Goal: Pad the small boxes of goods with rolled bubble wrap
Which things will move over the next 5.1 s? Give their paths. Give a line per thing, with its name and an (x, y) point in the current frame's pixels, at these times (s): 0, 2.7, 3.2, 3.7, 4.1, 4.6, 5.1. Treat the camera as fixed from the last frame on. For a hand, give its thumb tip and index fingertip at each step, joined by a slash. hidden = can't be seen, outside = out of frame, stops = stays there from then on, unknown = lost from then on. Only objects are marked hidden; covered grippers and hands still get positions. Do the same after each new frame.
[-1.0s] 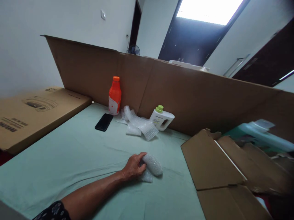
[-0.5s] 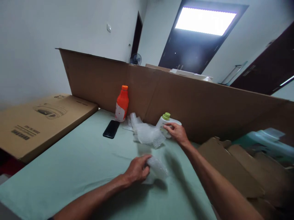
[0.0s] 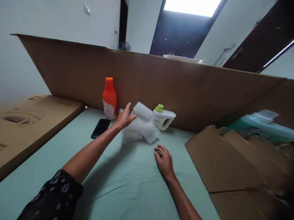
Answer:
long bubble wrap strip: (143, 112) (139, 118) stops
small cardboard box with red and white pouch: (241, 207) (241, 207) (241, 207) (241, 207) outside outside (148, 169)
left hand: (135, 116)/(132, 104) (109, 216)/(117, 198) (109, 218)/(114, 198) (109, 217)/(114, 198) outside/(112, 203) outside/(96, 205) (118, 185)/(120, 169)

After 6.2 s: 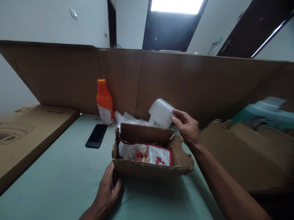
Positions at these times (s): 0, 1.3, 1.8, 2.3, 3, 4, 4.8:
long bubble wrap strip: (161, 114) (143, 206) (137, 204) outside outside outside outside
small cardboard box with red and white pouch: (148, 156) (148, 148) (146, 150) stops
left hand: (118, 177)/(117, 162) (128, 163)/(124, 147) (113, 210)/(116, 186) outside (119, 169)/(115, 147) outside/(88, 211) outside
right hand: (172, 117)/(171, 112) (164, 171)/(161, 158) outside outside (170, 180)/(168, 162) outside/(182, 219) outside

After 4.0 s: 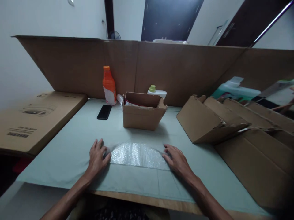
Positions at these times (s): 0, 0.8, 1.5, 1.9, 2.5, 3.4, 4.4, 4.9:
long bubble wrap strip: (137, 156) (138, 160) (135, 158) (135, 156) (134, 157) (136, 182) (134, 147) (133, 132)
small cardboard box with red and white pouch: (143, 113) (143, 113) (143, 113) (143, 113) (143, 113) (143, 113) (140, 130) (137, 126)
left hand: (107, 153)/(107, 150) (128, 191)/(133, 163) (132, 177)/(131, 155) (128, 169)/(131, 158) (130, 166)/(132, 155) (124, 183)/(132, 160) (121, 137)/(129, 136) (127, 134)/(129, 134)
right hand: (164, 153)/(164, 152) (156, 182)/(145, 176) (146, 177)/(139, 177) (145, 174)/(140, 167) (141, 172)/(136, 165) (145, 184)/(138, 172) unknown

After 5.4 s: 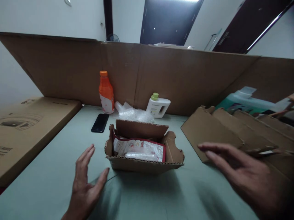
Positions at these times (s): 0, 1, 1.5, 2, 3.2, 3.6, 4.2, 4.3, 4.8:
long bubble wrap strip: (142, 156) (156, 180) (124, 159) (79, 148) hidden hidden hidden hidden hidden
small cardboard box with red and white pouch: (142, 151) (153, 169) (120, 155) (76, 151) (35, 92) (37, 90) (40, 93) stops
left hand: (105, 166)/(95, 148) (125, 199)/(115, 151) (104, 191)/(83, 159) (65, 186)/(30, 170) (37, 105)/(17, 98) (44, 108)/(32, 102) (82, 141)/(81, 129) (95, 149)/(97, 137) (135, 129)/(132, 123)
right hand: (198, 151)/(194, 147) (174, 188)/(173, 179) (139, 158)/(138, 145) (101, 148)/(103, 135) (104, 151)/(101, 145) (104, 151)/(99, 146) (102, 154)/(97, 150) (101, 154)/(96, 151) (147, 179)/(143, 173)

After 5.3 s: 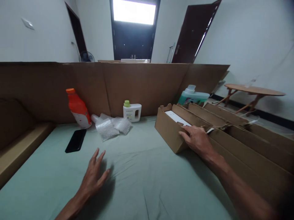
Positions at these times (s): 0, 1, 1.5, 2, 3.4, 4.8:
long bubble wrap strip: (122, 125) (122, 125) (122, 125) (125, 115) (153, 137) (176, 207)
small cardboard box with white carton: (177, 127) (109, 161) (108, 157) (107, 155) (112, 133) (112, 133)
left hand: (106, 167)/(105, 152) (92, 186)/(91, 175) (87, 184)/(87, 177) (88, 181)/(87, 174) (98, 153)/(92, 143) (126, 206)/(129, 196)
right hand: (180, 132)/(179, 131) (137, 186)/(135, 168) (127, 130)/(125, 131) (133, 113)/(133, 110) (140, 149)/(137, 141) unknown

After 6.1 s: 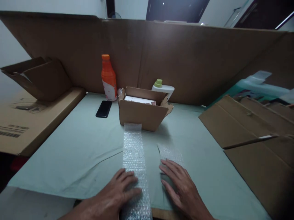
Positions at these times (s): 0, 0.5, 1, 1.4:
long bubble wrap strip: (135, 168) (135, 172) (133, 173) (135, 175)
small square bubble wrap piece: (171, 156) (171, 156) (168, 161) (173, 153)
left hand: (135, 212)/(143, 188) outside/(134, 215) (124, 219)/(133, 206) outside/(139, 206)
right hand: (166, 180)/(158, 169) (137, 153)/(134, 146) (168, 171)/(163, 157) (181, 161)/(175, 157)

